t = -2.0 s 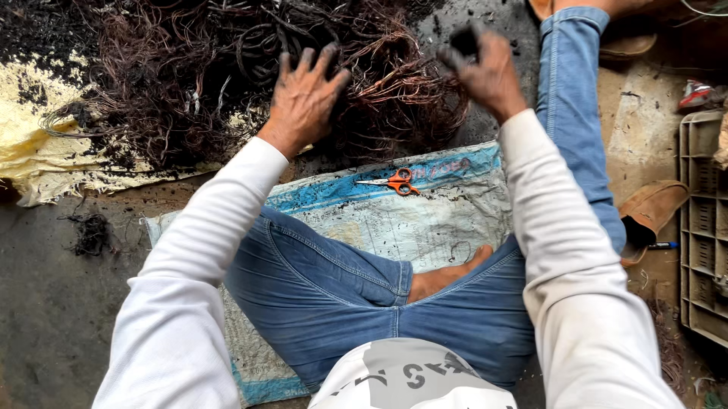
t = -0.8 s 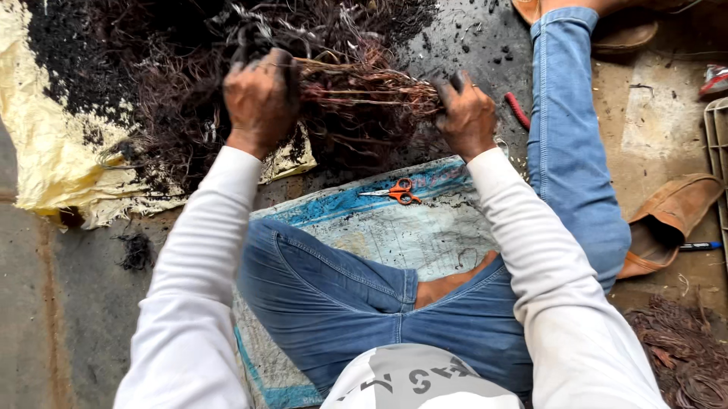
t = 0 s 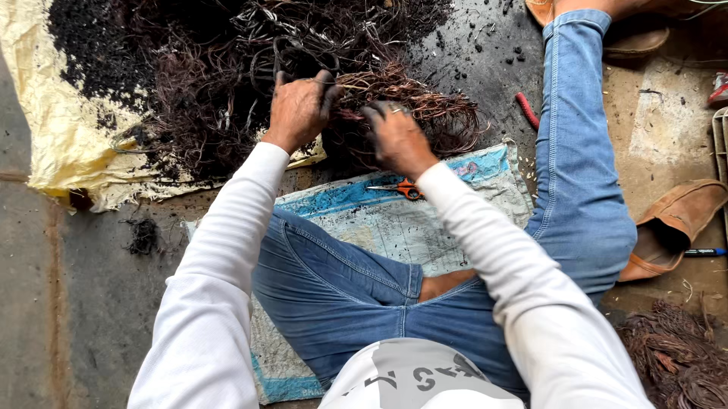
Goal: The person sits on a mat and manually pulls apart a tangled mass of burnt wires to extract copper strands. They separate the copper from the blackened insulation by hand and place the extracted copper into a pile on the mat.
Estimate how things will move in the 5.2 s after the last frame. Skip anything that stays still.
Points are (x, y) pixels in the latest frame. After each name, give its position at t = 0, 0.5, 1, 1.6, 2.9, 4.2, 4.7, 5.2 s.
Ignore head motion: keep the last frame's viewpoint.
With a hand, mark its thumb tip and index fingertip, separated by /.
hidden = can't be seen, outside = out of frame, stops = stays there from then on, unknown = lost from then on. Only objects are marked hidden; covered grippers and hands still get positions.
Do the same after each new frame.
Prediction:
tangled mass of burnt wires: (267, 74) (258, 62) (248, 42) (257, 80) (254, 89) (267, 85) (257, 73) (247, 67)
bunch of copper strands: (404, 100) (395, 97) (390, 98) (380, 101) (392, 104) (412, 101) (388, 97) (382, 111)
short twisted copper wire: hidden hidden hidden hidden hidden hidden (352, 149) (478, 127)
left hand: (338, 89)/(328, 84) (314, 72)/(311, 74) (271, 66)/(291, 50) (315, 132)/(315, 125) (332, 130)/(322, 95) (349, 106)/(337, 106) (293, 64)/(293, 54) (259, 87)/(269, 72)
right hand: (369, 132)/(367, 106) (355, 137)/(363, 143) (429, 155)/(422, 144) (386, 125)/(376, 109) (355, 113)/(354, 111) (362, 159)/(362, 151) (370, 171)/(368, 167) (551, 83)/(547, 74)

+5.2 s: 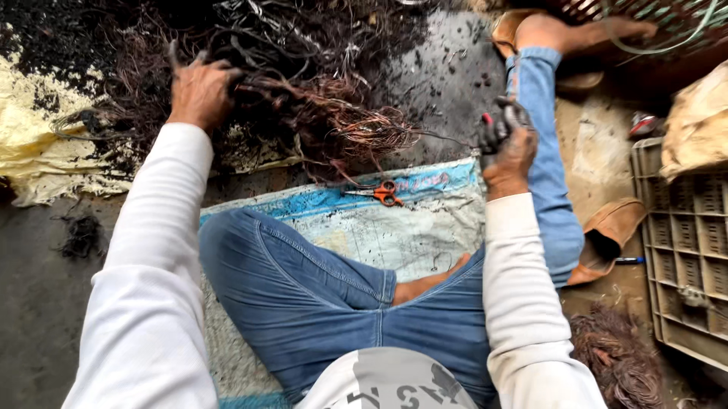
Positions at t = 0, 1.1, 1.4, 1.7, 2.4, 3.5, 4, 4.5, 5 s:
tangled mass of burnt wires: (222, 62) (228, 91) (225, 88) (222, 88) (223, 86) (225, 62) (230, 79) (209, 89) (193, 26)
bunch of copper strands: (358, 119) (368, 106) (354, 107) (358, 103) (373, 110) (422, 123) (466, 109) (525, 46) (515, 62)
short twisted copper wire: (449, 139) (445, 67) (445, 67) (445, 67) (445, 67) (445, 67) hidden hidden hidden
left hand: (232, 84)/(244, 72) (330, 113)/(349, 94) (299, 89)/(309, 68) (292, 72)/(298, 53) (254, 83)/(254, 44) outside (172, 57)/(174, 23) (304, 132)/(315, 107) (199, 42)/(195, 35)
right hand: (509, 107)/(505, 99) (371, 137)/(383, 108) (391, 119)/(390, 102) (398, 121)/(401, 113) (435, 136)/(431, 122) (468, 138)/(464, 131) (500, 115)/(498, 104) (584, 38)/(579, 34) (580, 37)/(579, 16)

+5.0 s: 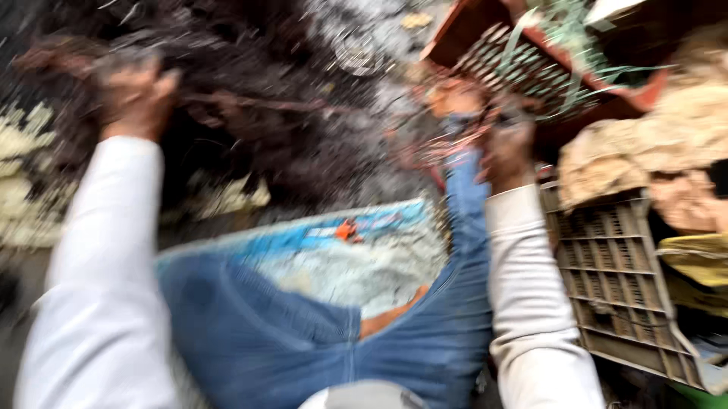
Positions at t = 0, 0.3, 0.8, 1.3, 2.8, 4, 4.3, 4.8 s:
tangled mass of burnt wires: (171, 74) (164, 41) (152, 112) (142, 130) (142, 130) (121, 132) (117, 121) (171, 81)
bunch of copper strands: (449, 125) (417, 125) (462, 105) (453, 120) (419, 157) (389, 180) stops
left hand: (163, 87)/(160, 80) (117, 37)/(126, 30) (192, 159)/(205, 121) (262, 183)/(288, 169) (263, 175)/(258, 148) (276, 205)/(279, 198) (243, 183)/(240, 173) (184, 138)/(208, 104)
right hand: (494, 110)/(492, 95) (473, 118)/(472, 104) (505, 101)/(504, 80) (489, 114)/(488, 96) (443, 161)/(444, 148) (237, 149)/(252, 160) (239, 147)/(235, 149) (263, 155)/(253, 159)

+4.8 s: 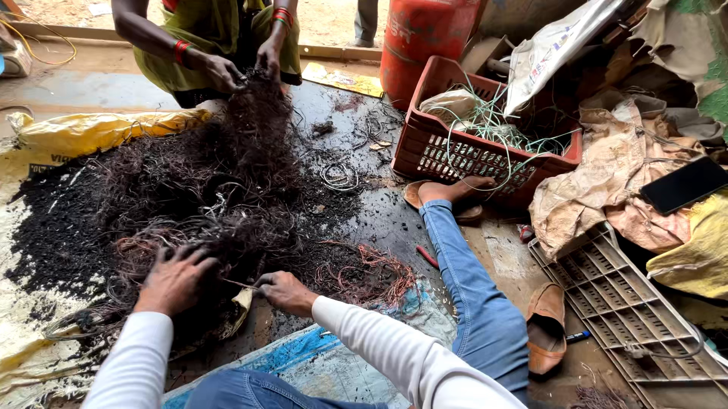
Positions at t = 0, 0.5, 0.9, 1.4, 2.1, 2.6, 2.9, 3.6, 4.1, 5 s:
tangled mass of burnt wires: (193, 239) (178, 233) (173, 231) (163, 241) (168, 246) (188, 226) (188, 258) (197, 238) (175, 246) (177, 255)
thin blackened copper strand: hidden hidden hidden hidden hidden hidden hidden (275, 275) (328, 239) (317, 243)
left hand: (197, 287)/(216, 256) (182, 269)/(192, 238) (157, 252)/(172, 228) (153, 262)/(158, 234) (164, 278)/(161, 243) (163, 271)/(172, 253) (189, 286)/(184, 269) (198, 259)/(196, 244) (174, 261)/(171, 248) (311, 244)/(313, 236)
right hand: (263, 286)/(255, 293) (276, 282)/(268, 290) (276, 288)/(268, 294) (330, 279)/(320, 281) (373, 257)/(365, 259) (370, 291)/(368, 290) (358, 302)/(355, 288) (290, 282)/(290, 280) (350, 254)/(340, 247) (326, 252)/(316, 251)

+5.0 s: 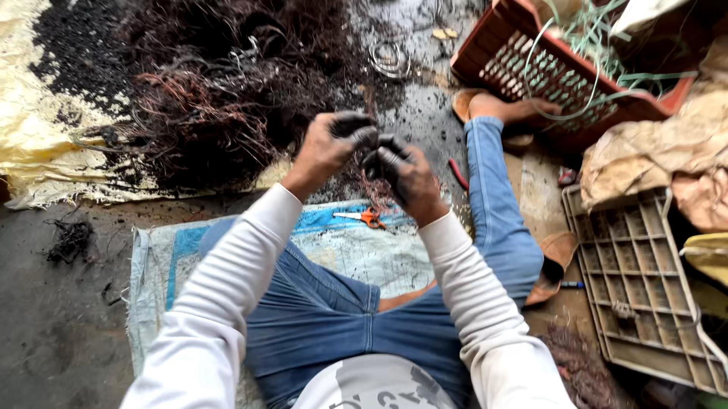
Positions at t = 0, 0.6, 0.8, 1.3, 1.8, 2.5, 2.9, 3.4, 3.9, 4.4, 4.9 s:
thin blackened copper strand: (375, 136) (365, 138) (360, 136) (343, 130) (345, 140) (320, 134) (320, 143) (341, 167) (348, 170) (346, 174) (356, 181)
left hand: (370, 135)/(373, 126) (356, 118)/(355, 116) (353, 112)/(356, 112) (327, 109)/(320, 103) (320, 146)/(337, 130) (287, 103)/(291, 117) (305, 130)/(308, 138) (329, 165)/(328, 162) (337, 170)/(334, 168) (333, 177)/(329, 169) (335, 178)/(334, 174)
right hand: (383, 150)/(372, 145) (372, 155)/(365, 155) (372, 157)/(365, 157) (355, 150)/(348, 150) (349, 157)/(343, 153) (358, 187)/(367, 159) (355, 170)/(341, 165) (351, 171)/(349, 161) (362, 174)/(364, 160) (360, 172)/(358, 169) (373, 159)/(371, 158)

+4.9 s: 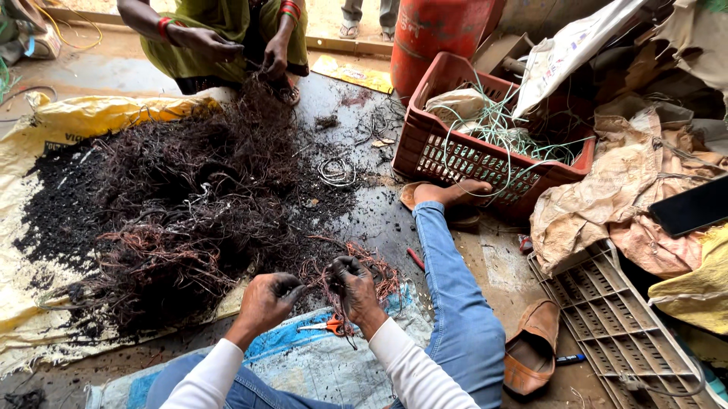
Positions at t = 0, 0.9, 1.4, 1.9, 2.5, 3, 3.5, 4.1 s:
thin blackened copper strand: (324, 286) (309, 284) (307, 279) (310, 278) (308, 280) (302, 273) (301, 264) (300, 259)
left hand: (302, 289)/(302, 285) (301, 286)/(301, 281) (303, 286)/(301, 283) (302, 282)/(302, 278) (300, 281)/(300, 278) (293, 277)/(290, 270) (298, 264)/(296, 261) (288, 249)/(281, 247)
right hand: (337, 262)/(336, 261) (311, 288)/(310, 287) (311, 284)/(311, 282) (312, 281)/(310, 281) (307, 280)/(314, 286) (311, 273)/(315, 267) (311, 268)/(303, 265) (312, 253)/(315, 249)

